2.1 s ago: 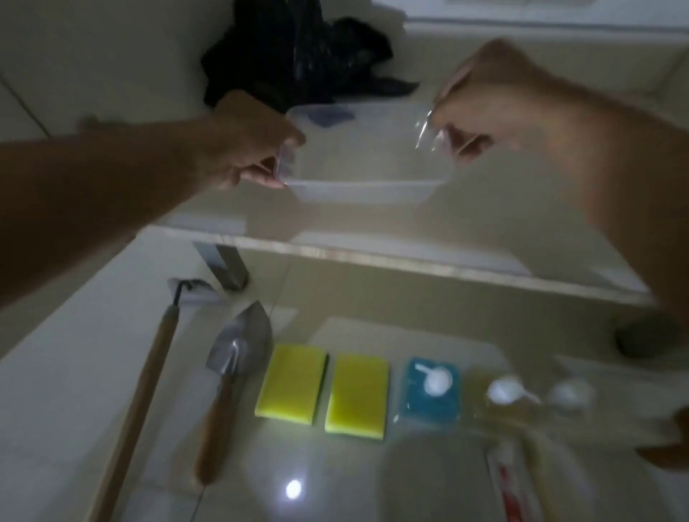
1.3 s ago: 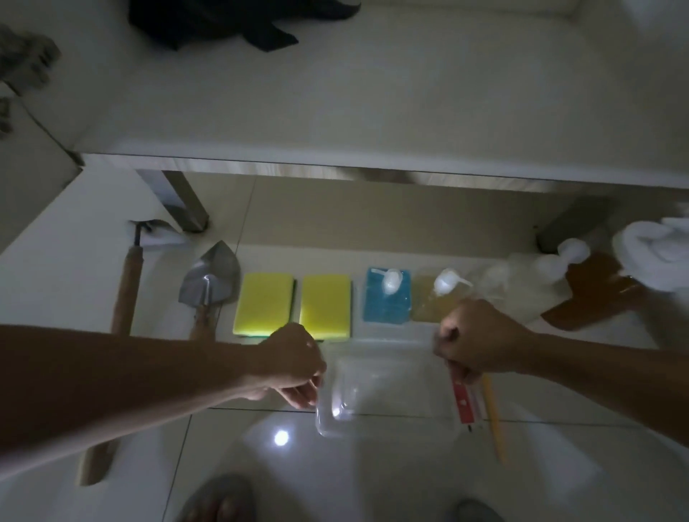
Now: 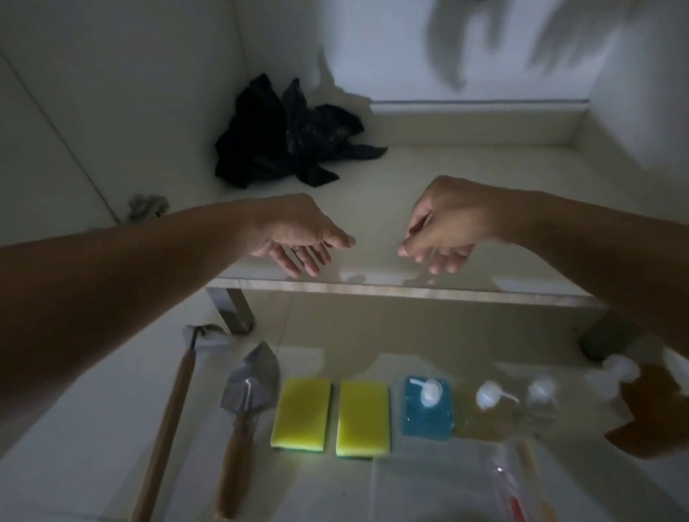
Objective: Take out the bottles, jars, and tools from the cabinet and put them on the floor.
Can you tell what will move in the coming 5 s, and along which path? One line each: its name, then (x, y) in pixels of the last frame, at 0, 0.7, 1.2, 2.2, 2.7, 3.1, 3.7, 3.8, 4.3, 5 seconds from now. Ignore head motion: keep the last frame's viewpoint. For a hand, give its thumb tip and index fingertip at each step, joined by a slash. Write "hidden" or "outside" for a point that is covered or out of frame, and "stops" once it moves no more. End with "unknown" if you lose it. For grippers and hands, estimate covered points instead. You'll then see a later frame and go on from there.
black plastic bag: (285, 135) (283, 128) (262, 130) (268, 154) (278, 177) (283, 222) outside outside outside hidden
left hand: (358, 242)/(341, 252) (279, 178)/(234, 132) (278, 178)/(236, 147) (261, 180)/(250, 156) (279, 194)/(261, 162) (278, 254)/(281, 224) outside outside outside outside
right hand: (401, 256)/(412, 252) (316, 157)/(342, 132) (255, 122)/(291, 102) (281, 170)/(257, 118) (288, 185)/(283, 172) (320, 249)/(319, 239) outside outside outside outside

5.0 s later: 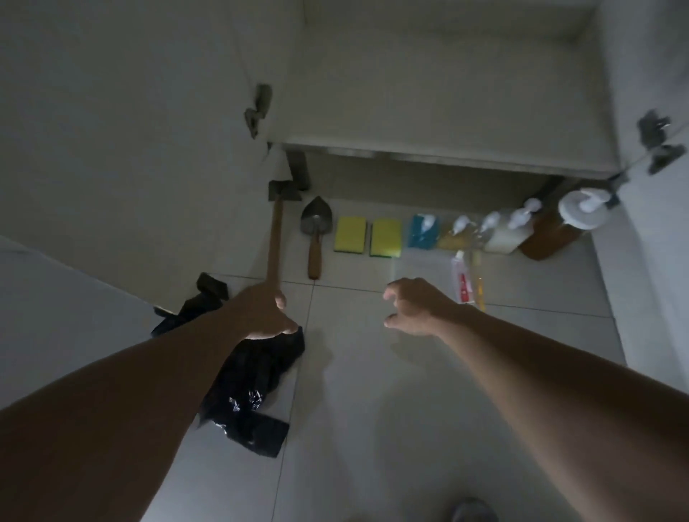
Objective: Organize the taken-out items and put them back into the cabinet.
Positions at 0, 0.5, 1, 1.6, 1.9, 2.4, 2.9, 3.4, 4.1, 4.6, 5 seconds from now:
large amber pump bottle: (560, 228) (560, 228) (560, 228) (554, 228) (555, 228) (600, 199) (626, 142) (619, 148) (567, 234) stops
left hand: (297, 327)/(283, 303) (475, 256)/(452, 234) (514, 216)/(508, 202) (555, 210)/(559, 197) (563, 222)/(566, 196) (602, 191)/(608, 166) (639, 125)/(646, 95) (631, 130)/(636, 99) (561, 222)/(568, 208) (556, 196)/(559, 187) (455, 258)/(461, 257)
right hand: (388, 319)/(387, 297) (546, 262)/(543, 255) (572, 239)/(581, 236) (556, 237)/(583, 203) (556, 235)/(580, 209) (607, 198)/(642, 171) (639, 138)/(680, 100) (634, 147)/(671, 108) (575, 243)/(602, 213) (561, 247)/(582, 230) (481, 286)/(482, 284)

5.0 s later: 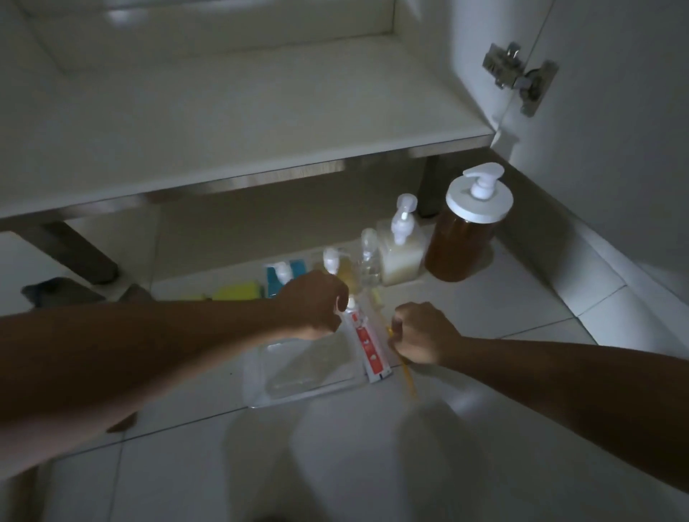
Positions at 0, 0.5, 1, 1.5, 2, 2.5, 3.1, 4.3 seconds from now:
clear plastic container: (305, 364) (305, 364) (305, 364) (303, 364) (326, 361) (330, 370) (330, 370) (324, 356)
red and white toothpaste tube: (367, 344) (370, 346) (375, 343) (378, 365) (378, 365) (380, 348) (391, 347) (321, 358)
orange toothbrush: (398, 350) (431, 344) (423, 344) (407, 367) (407, 367) (421, 354) (451, 348) hidden
left hand: (334, 313)/(343, 309) (360, 309)/(354, 287) (375, 303)/(362, 281) (276, 333)/(274, 307) (295, 302)/(293, 296) (369, 305)/(368, 293) (386, 305)/(388, 288) (288, 329)/(275, 330)
right hand: (392, 339)/(394, 335) (425, 350)/(428, 339) (413, 347)/(420, 338) (341, 324)/(334, 327) (376, 375)/(386, 396) (410, 333)/(420, 333) (431, 349)/(436, 341) (352, 341)/(360, 331)

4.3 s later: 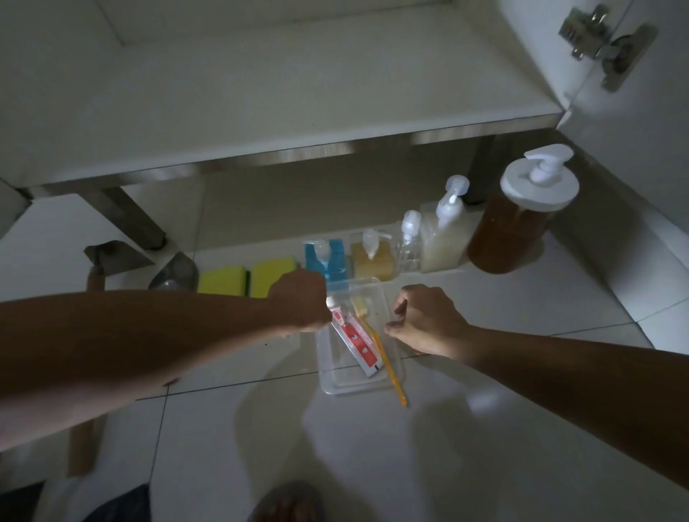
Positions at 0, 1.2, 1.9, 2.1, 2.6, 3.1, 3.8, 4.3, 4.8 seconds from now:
right hand: (387, 325)/(395, 315) outside unknown

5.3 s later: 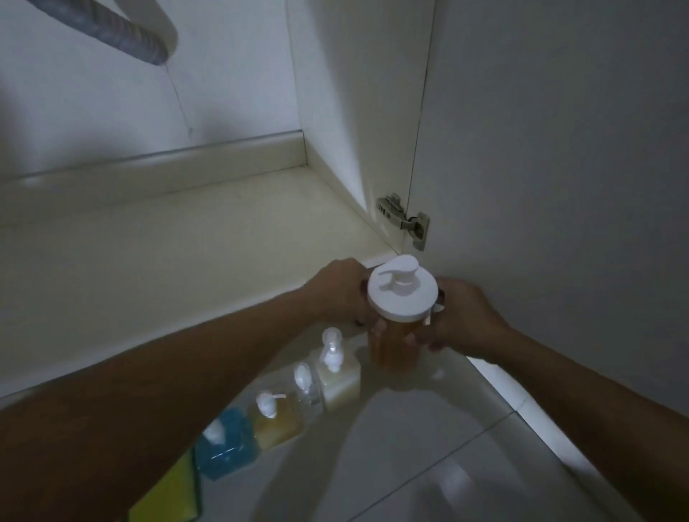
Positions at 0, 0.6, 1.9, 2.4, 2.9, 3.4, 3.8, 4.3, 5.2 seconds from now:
large amber pump bottle: (399, 321) (318, 175) (289, 142) stops
square cream pump bottle: (337, 375) (337, 375) (337, 375) (337, 375) (337, 375) (337, 375) (337, 375) (339, 377) (328, 205)
small clear pump bottle: (307, 391) (307, 391) (307, 391) (307, 391) (307, 391) (307, 391) (307, 391) (312, 386) (276, 224)
left hand: (383, 325)/(365, 304) (300, 160)/(295, 145) (294, 177)/(290, 173) (292, 183)/(279, 163) (292, 192)/(275, 171) (293, 238)/(290, 231) (289, 381)/(293, 342) (317, 407)/(311, 367) (291, 221)/(271, 200)
right hand: (412, 349)/(412, 300) (328, 178)/(338, 147) (295, 130)/(289, 109) (299, 116)/(291, 106) (302, 146)/(304, 124) (316, 237)/(314, 230) (365, 360)/(350, 329) (352, 393)/(338, 356) (311, 195)/(339, 172)

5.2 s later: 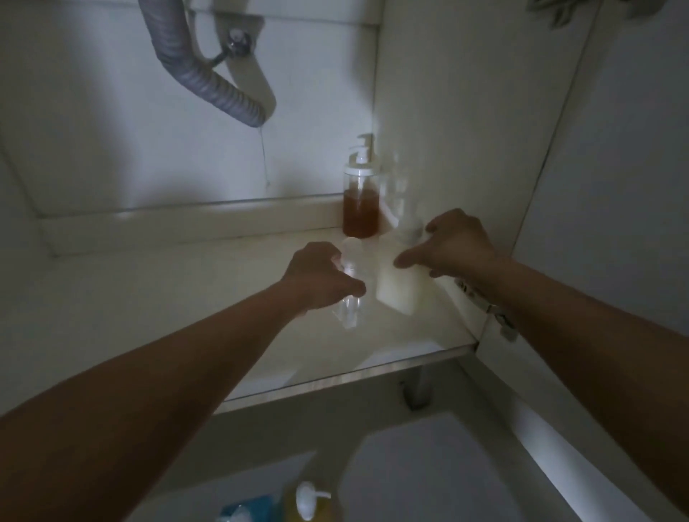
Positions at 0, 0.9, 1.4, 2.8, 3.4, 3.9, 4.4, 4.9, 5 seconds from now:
square cream pump bottle: (405, 274) (375, 233) (371, 217) (368, 223) stops
small clear pump bottle: (349, 288) (354, 249) (359, 244) (383, 231) stops
square yellow pump bottle: (310, 505) (310, 505) (310, 505) (310, 505) (310, 505) (313, 514) (345, 503) (397, 334) (395, 314)
square blue pump bottle: (248, 511) (248, 511) (248, 511) (248, 511) (248, 511) outside outside (335, 365) (338, 343)
left hand: (367, 289)/(347, 262) (361, 248)/(348, 237) (366, 257)/(352, 239) (366, 285)/(360, 272) (321, 461)/(309, 434) outside/(261, 501) outside/(262, 511) (333, 398)/(324, 353) (342, 368)/(329, 325)
right hand: (391, 263)/(421, 242) (359, 222)/(382, 211) (370, 210)/(377, 203) (386, 259)/(385, 250) (364, 439)/(358, 415) outside/(301, 467) outside/(331, 477) (394, 349)/(394, 289) (390, 324)/(399, 267)

